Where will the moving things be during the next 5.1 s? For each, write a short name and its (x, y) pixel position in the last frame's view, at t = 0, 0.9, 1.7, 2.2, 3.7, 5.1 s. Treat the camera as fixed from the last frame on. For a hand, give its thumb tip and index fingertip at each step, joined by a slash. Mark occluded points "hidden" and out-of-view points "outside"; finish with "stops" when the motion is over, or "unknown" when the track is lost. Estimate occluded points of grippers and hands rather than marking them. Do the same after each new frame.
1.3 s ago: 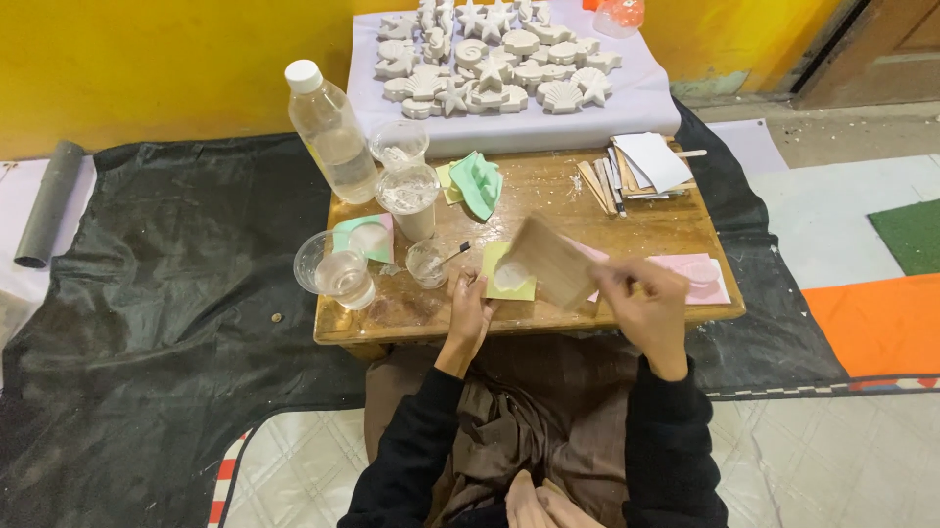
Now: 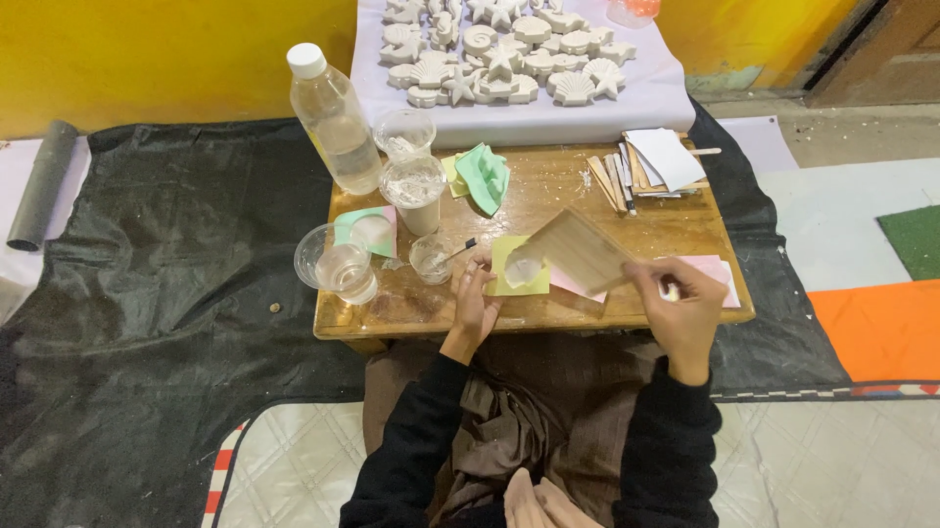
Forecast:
wooden popsicle-stick panel: (579, 252) (573, 252) (577, 247) (601, 219) (555, 290) (657, 164)
left hand: (496, 276)/(491, 266) (503, 281)/(496, 244) (496, 268)/(492, 244) (493, 268)/(490, 246) (488, 263)/(494, 248) (493, 253)/(485, 240)
right hand: (634, 259)/(633, 266) (623, 258)/(628, 262) (620, 260)/(622, 265) (629, 242)/(634, 251) (605, 287)/(616, 287) (608, 258)/(613, 273)

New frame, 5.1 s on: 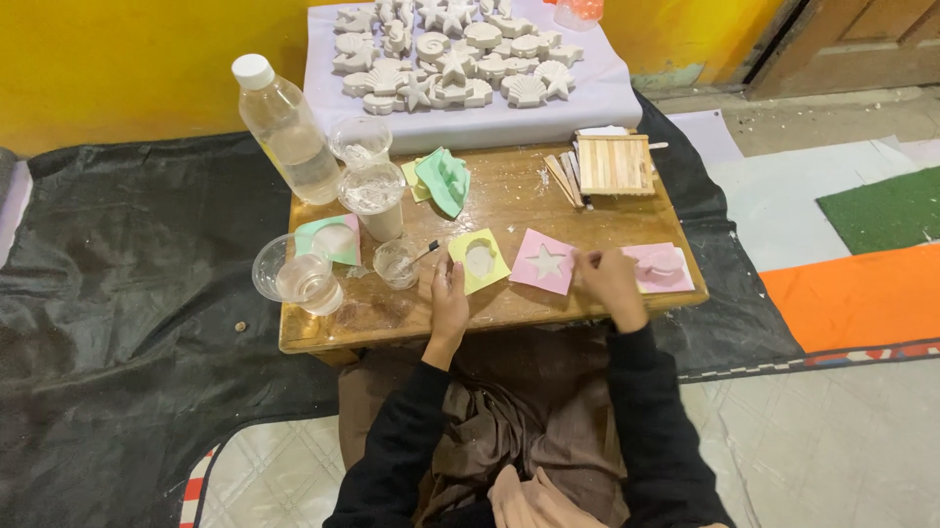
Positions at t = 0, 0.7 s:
left hand: (459, 262)/(451, 249) (504, 325)/(479, 284)

